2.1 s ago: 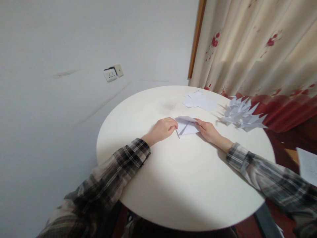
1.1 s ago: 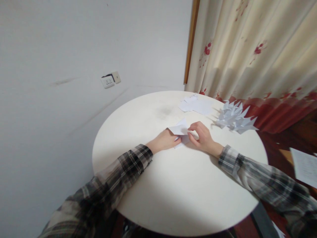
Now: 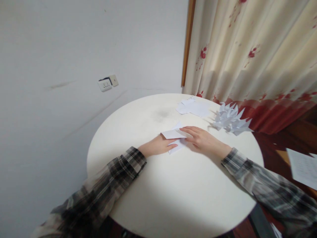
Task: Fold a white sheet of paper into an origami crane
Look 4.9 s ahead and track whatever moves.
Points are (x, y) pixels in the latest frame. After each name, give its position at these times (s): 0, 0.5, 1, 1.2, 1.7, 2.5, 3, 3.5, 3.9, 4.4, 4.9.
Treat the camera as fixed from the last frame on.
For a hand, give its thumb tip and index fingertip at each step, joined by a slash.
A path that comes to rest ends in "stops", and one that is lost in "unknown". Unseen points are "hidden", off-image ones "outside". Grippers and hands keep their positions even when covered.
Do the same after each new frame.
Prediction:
left hand: (176, 146)/(181, 139) (177, 145)/(181, 138) (179, 150)/(184, 142) (181, 151)/(185, 140) (182, 151)/(185, 140) (182, 149)/(184, 139) (182, 150)/(185, 140) (182, 152)/(183, 143) (182, 153)/(185, 140) (181, 155)/(187, 145) (181, 154)/(187, 146)

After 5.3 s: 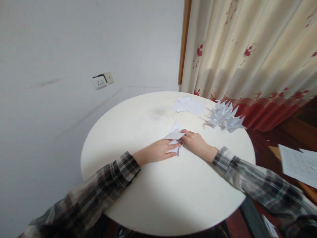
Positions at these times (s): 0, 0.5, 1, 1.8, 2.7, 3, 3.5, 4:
left hand: (176, 155)/(182, 146) (176, 155)/(181, 146) (176, 155)/(180, 149) (175, 157)/(181, 155) (174, 158)/(180, 158) stops

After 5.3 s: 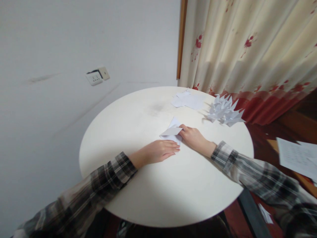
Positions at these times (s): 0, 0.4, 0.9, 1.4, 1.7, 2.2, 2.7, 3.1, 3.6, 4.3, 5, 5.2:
left hand: (174, 154)/(180, 152) (173, 154)/(179, 153) (175, 151)/(180, 151) (178, 147)/(180, 140) (178, 146)/(179, 141) (177, 149)/(181, 147) (178, 156)/(183, 151) (178, 147)/(181, 143) (177, 147)/(180, 138) stops
right hand: (181, 135)/(179, 133) (181, 136)/(179, 134) (180, 136)/(178, 134) (178, 136)/(179, 135) (180, 136)/(178, 134) (179, 136)/(179, 134) (182, 134)/(180, 132) (180, 136)/(179, 133) (181, 133)/(179, 130) (179, 130)/(178, 129) (188, 127)/(188, 125) (183, 132)/(187, 129)

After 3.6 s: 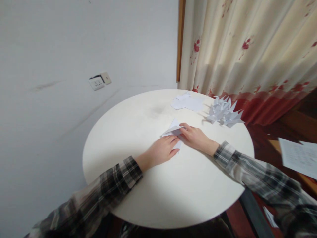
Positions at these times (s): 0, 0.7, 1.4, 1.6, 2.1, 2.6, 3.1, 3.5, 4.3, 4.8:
left hand: (179, 150)/(182, 141) (178, 151)/(181, 141) (178, 151)/(181, 141) (178, 151)/(182, 141) (178, 151)/(181, 142) (178, 151)/(181, 141) (178, 140)/(178, 135) (184, 132)/(182, 133) (184, 129)/(182, 131) (180, 127)/(180, 131)
right hand: (182, 136)/(180, 133) (181, 133)/(179, 132) (189, 130)/(189, 128) (184, 135)/(188, 131) (184, 133)/(187, 131) (181, 135)/(186, 133) (180, 136)/(184, 130) (180, 135)/(183, 130) (178, 136)/(182, 132) (178, 137)/(183, 132)

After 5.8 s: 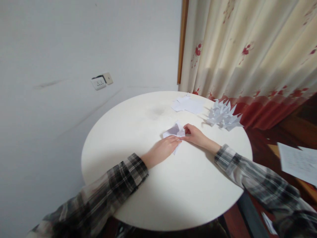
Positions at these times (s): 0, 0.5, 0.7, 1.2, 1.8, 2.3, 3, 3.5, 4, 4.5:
right hand: (180, 138)/(183, 131) (179, 134)/(180, 128) (180, 134)/(180, 128) (181, 134)/(181, 129) (181, 134)/(181, 132) (182, 134)/(181, 134) (180, 135)/(179, 131) (183, 136)/(181, 132) (186, 136)/(183, 133) (182, 137)/(178, 134)

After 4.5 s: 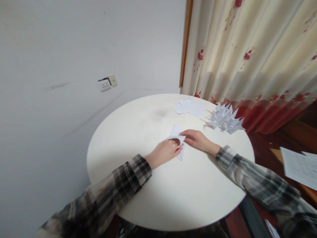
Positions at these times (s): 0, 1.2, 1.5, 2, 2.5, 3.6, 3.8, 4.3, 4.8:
partly folded white paper: (177, 138) (178, 147) (177, 149) (176, 145) (175, 144) (173, 146) stops
left hand: (181, 148)/(181, 147) (179, 138)/(187, 139) (181, 133)/(184, 134) (176, 127)/(171, 126) (181, 129)/(179, 125) (181, 126)/(179, 123) (181, 127)/(180, 123) (180, 126)/(180, 124) (179, 125)/(178, 124)
right hand: (184, 140)/(180, 136) (181, 144)/(181, 139) (179, 145)/(181, 141) (180, 139)/(187, 143) (179, 140)/(187, 143) (178, 138)/(187, 144) (178, 138)/(187, 144) (179, 139)/(187, 144) (178, 143)/(184, 146)

